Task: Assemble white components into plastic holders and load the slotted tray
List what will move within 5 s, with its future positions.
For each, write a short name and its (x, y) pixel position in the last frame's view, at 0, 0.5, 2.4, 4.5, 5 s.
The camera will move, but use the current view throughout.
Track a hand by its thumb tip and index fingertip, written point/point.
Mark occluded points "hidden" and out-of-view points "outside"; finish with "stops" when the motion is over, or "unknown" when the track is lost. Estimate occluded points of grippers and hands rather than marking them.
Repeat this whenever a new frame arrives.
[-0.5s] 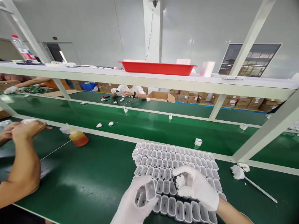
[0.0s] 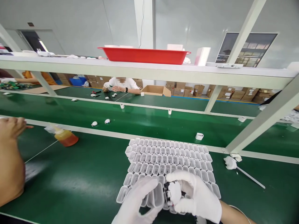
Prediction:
white and black component: (174, 192) (170, 201) (161, 210) hidden hidden
white plastic holder: (156, 195) (153, 200) (165, 211) hidden hidden
white and black component: (107, 121) (107, 121) (107, 121) (107, 121) (136, 125)
white plastic holder: (128, 151) (128, 151) (128, 151) (130, 150) (115, 156)
left hand: (156, 201)/(156, 181) (150, 208)/(156, 185) unknown
right hand: (173, 210)/(162, 177) (169, 215)/(164, 204) (163, 221)/(158, 176) unknown

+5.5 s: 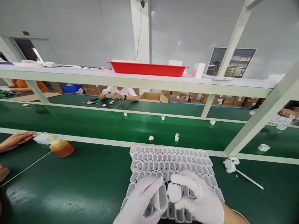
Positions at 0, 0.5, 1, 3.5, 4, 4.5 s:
white and black component: (174, 192) (182, 195) (180, 194) hidden hidden hidden
white plastic holder: (160, 198) (172, 194) (173, 193) (184, 136) (187, 138) (187, 138)
white and black component: (151, 138) (151, 138) (151, 138) (151, 138) (206, 142) (223, 145)
white plastic holder: (133, 151) (133, 151) (133, 151) (133, 151) (132, 152) (153, 174)
left hand: (154, 199)/(161, 180) (154, 201)/(163, 181) (153, 202)/(165, 180) (131, 155)/(127, 145) (133, 155)/(132, 149) (151, 179)/(147, 163)
right hand: (174, 204)/(168, 184) (172, 213)/(177, 207) (175, 209)/(177, 208) (168, 138)/(170, 137) (195, 141)/(194, 138) (188, 149)/(188, 143)

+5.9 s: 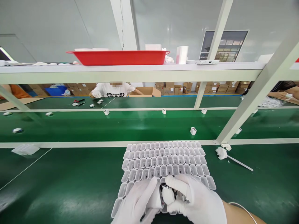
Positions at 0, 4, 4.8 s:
white plastic holder: (155, 198) (200, 136) (200, 136)
white plastic holder: (117, 208) outside outside
left hand: (148, 202)/(154, 180) outside/(161, 217) outside/(161, 215)
right hand: (167, 212)/(176, 204) outside outside

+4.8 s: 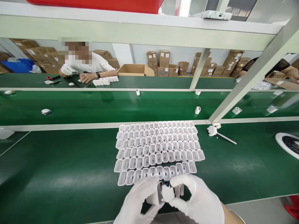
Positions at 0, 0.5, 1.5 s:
white and black component: (168, 193) (164, 193) (159, 190)
left hand: (155, 197)/(157, 182) (153, 197)/(158, 183) (154, 197)/(153, 188)
right hand: (171, 198)/(168, 190) (168, 196)/(165, 198) (167, 206)/(157, 189)

